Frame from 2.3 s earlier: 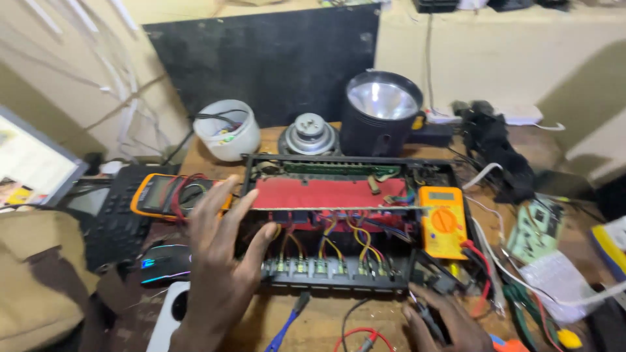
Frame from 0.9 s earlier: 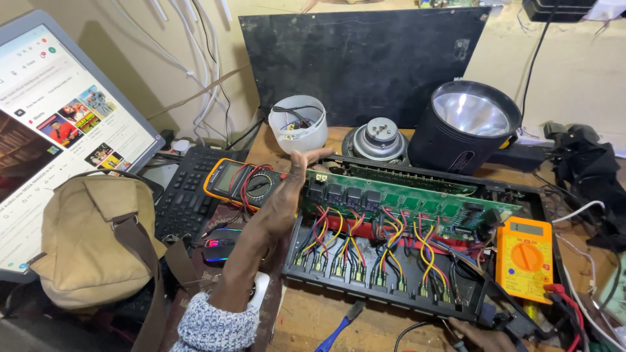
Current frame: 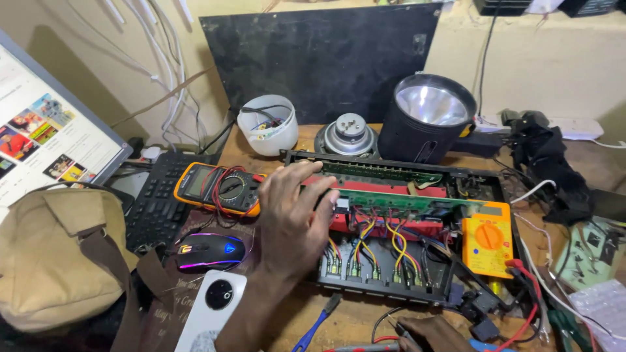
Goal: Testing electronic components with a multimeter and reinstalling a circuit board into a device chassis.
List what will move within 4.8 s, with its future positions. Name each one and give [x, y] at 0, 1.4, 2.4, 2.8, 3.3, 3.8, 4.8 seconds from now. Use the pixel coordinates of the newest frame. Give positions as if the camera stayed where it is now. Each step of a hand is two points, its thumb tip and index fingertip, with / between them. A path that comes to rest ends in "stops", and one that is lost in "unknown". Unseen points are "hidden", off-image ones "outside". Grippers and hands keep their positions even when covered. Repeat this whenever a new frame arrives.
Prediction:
green circuit board with relays: [389, 203] [372, 193] [368, 195] [380, 192] [369, 191] stops
left hand: [335, 191]/[333, 180] [342, 160]/[332, 175] [339, 159]/[329, 173] [352, 167]/[355, 155] [384, 210]/[391, 184] [383, 210]/[383, 195] [413, 238]/[427, 200]
right hand: [397, 336]/[388, 333] [399, 338]/[393, 317] [403, 331]/[392, 314] [402, 323]/[393, 315] [400, 325]/[393, 312] [400, 328]/[392, 311] [402, 338]/[397, 313]

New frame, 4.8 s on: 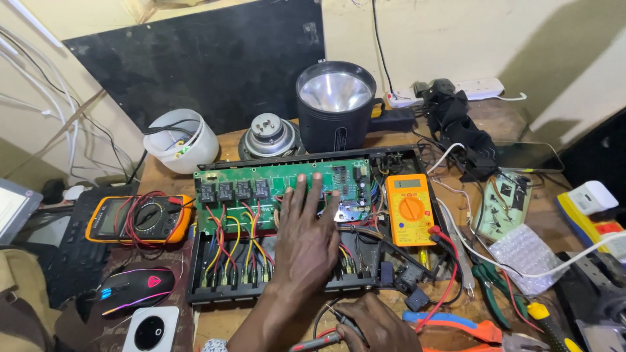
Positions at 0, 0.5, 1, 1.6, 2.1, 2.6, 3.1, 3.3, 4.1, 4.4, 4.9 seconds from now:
black multimeter probe: [346, 321] [346, 320] [346, 320] [349, 322] [348, 321] [348, 320] [348, 321] [349, 320] [347, 320] [345, 317] [440, 226]
left hand: [337, 228]/[341, 188] [335, 223]/[336, 172] [335, 229]/[339, 198] [340, 227]/[339, 200] [336, 229]/[334, 200] [329, 209]/[335, 177] [330, 219]/[334, 201] [335, 221]/[334, 198] [338, 226]/[341, 196] [335, 235]/[338, 204] [285, 235]/[287, 214]
right hand: [343, 328]/[336, 305] [341, 324]/[335, 306] [342, 321]/[335, 307] [339, 316]/[333, 306] [338, 323]/[335, 303] [339, 320]/[337, 306] [339, 322]/[335, 304] [340, 322]/[336, 303] [342, 322]/[335, 305] [338, 317]/[335, 304] [418, 228]/[416, 215]

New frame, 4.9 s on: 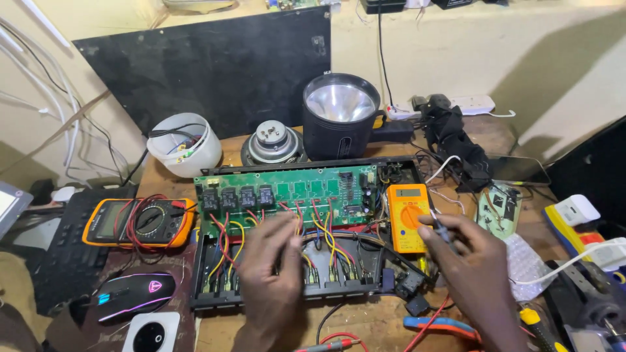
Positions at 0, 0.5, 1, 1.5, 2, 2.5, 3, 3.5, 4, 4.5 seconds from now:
black multimeter probe: [443, 233] [386, 183] [388, 186] [387, 186] [388, 185] [388, 186] [386, 186] [384, 188] [345, 206] [294, 213]
left hand: [297, 239]/[299, 218] [199, 203]/[194, 192] [213, 187]/[218, 189] [214, 183]/[214, 177] [211, 185]/[210, 178] [209, 187]/[209, 178] [206, 189]/[211, 178] [199, 192]/[202, 181] [206, 193]/[208, 183] [205, 193]/[206, 185]
right hand: [422, 234]/[420, 221] [369, 181]/[367, 185] [373, 179]/[371, 191] [373, 179]/[373, 192] [371, 181]/[374, 194] [371, 184]/[372, 192] [371, 186]/[372, 191] [370, 190]/[372, 189] [330, 208]/[329, 194] [287, 219]/[279, 207]

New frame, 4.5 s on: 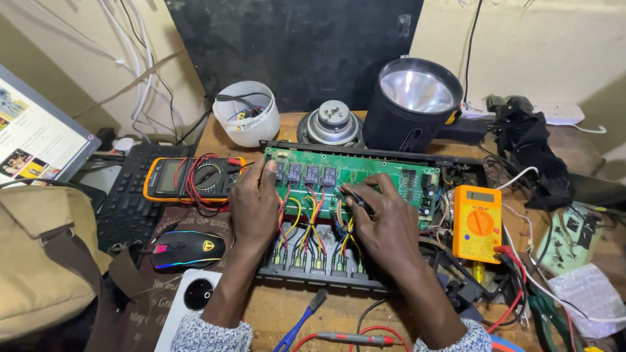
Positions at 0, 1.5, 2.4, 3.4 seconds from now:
right hand: [350, 204]/[343, 190] [349, 222]/[327, 195] [347, 215]/[331, 189] [346, 219]/[333, 193]

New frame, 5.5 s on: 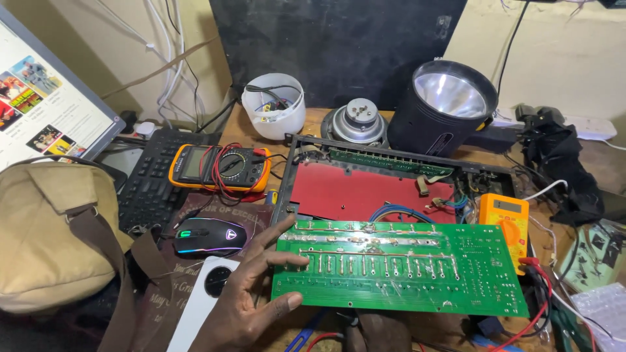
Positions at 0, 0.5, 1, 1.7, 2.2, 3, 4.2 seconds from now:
green circuit board with relays: [393, 266] [400, 262] [409, 249] [401, 198] [393, 189] stops
black multimeter probe: hidden hidden hidden [364, 301] [362, 297] [374, 291] [381, 293]
left hand: [301, 294]/[307, 265] [302, 291]/[306, 262] [322, 288]/[334, 256] [313, 186]/[291, 155] [307, 179]/[278, 151] [329, 240]/[321, 236] [330, 245]/[316, 253]

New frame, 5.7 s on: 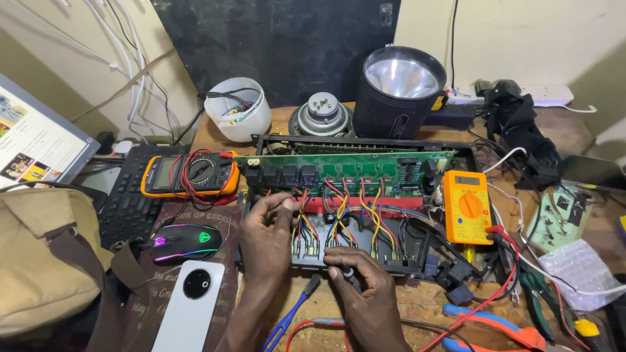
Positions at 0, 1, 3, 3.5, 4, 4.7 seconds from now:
green circuit board with relays: [344, 171] [344, 171] [361, 246] [360, 245] [358, 245] [354, 248]
left hand: [292, 203]/[291, 196] [267, 196]/[232, 153] [266, 281]/[257, 296] [252, 303]/[253, 288] [239, 259]/[240, 247] [239, 250]/[235, 239]
right hand: [331, 266]/[324, 260] [328, 268]/[322, 256] [335, 319]/[319, 299] [319, 285]/[336, 320] [321, 285]/[339, 313] [309, 281]/[316, 284]

